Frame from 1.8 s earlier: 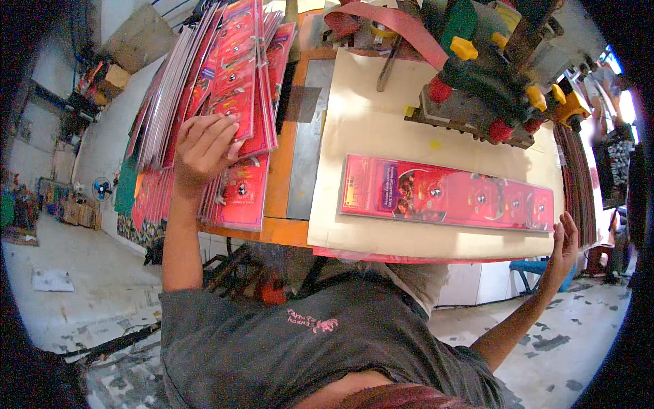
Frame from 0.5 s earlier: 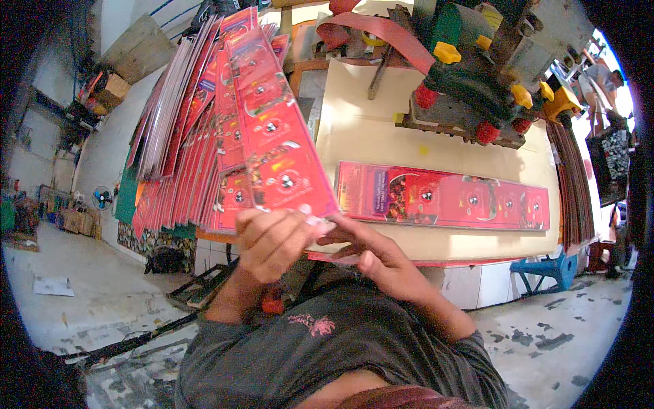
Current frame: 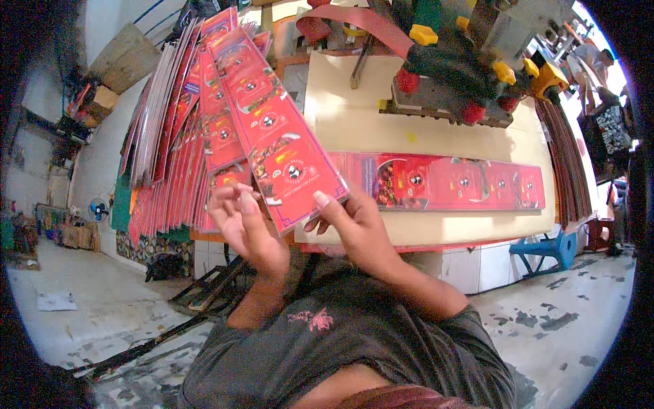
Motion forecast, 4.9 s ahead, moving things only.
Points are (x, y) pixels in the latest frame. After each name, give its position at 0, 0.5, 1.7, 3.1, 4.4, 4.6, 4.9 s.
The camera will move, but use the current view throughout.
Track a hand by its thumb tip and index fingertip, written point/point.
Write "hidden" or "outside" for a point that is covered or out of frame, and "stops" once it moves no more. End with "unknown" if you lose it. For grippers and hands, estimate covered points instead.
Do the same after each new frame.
long red printed card in clear plastic sleeve: (264, 110) (295, 116) (287, 109) (323, 141) (491, 233) (511, 249) (556, 268)
left hand: (246, 196)/(234, 185) (308, 160)/(329, 151) (327, 162)/(336, 153) (273, 135)/(285, 124) (356, 237)/(359, 222) (381, 272)/(385, 257) (398, 266)/(408, 251)
right hand: (322, 195)/(313, 195) (356, 207)/(346, 203) (350, 213)/(344, 220) (401, 223)/(398, 237) (564, 240)/(563, 227) (578, 242)/(576, 226) (616, 262)/(619, 252)

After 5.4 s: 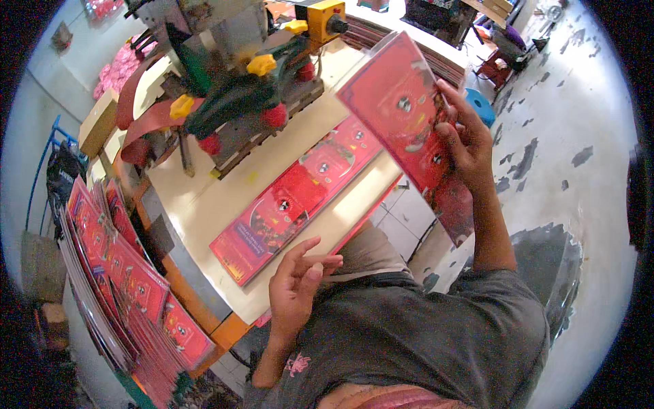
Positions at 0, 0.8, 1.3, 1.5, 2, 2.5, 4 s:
long red printed card in clear plastic sleeve: (439, 174) (372, 249) (378, 236) (379, 221) (373, 199) stops
left hand: (319, 263)/(316, 238) (294, 238)/(307, 239) (299, 253)/(296, 228) (307, 262)/(301, 240) (305, 264)/(302, 246) stops
right hand: (444, 121)/(445, 85) (348, 259)/(325, 202) (341, 226)/(321, 171) (328, 199)/(319, 153) (312, 181)/(311, 141) (311, 180)/(312, 144) (311, 184)/(314, 147)

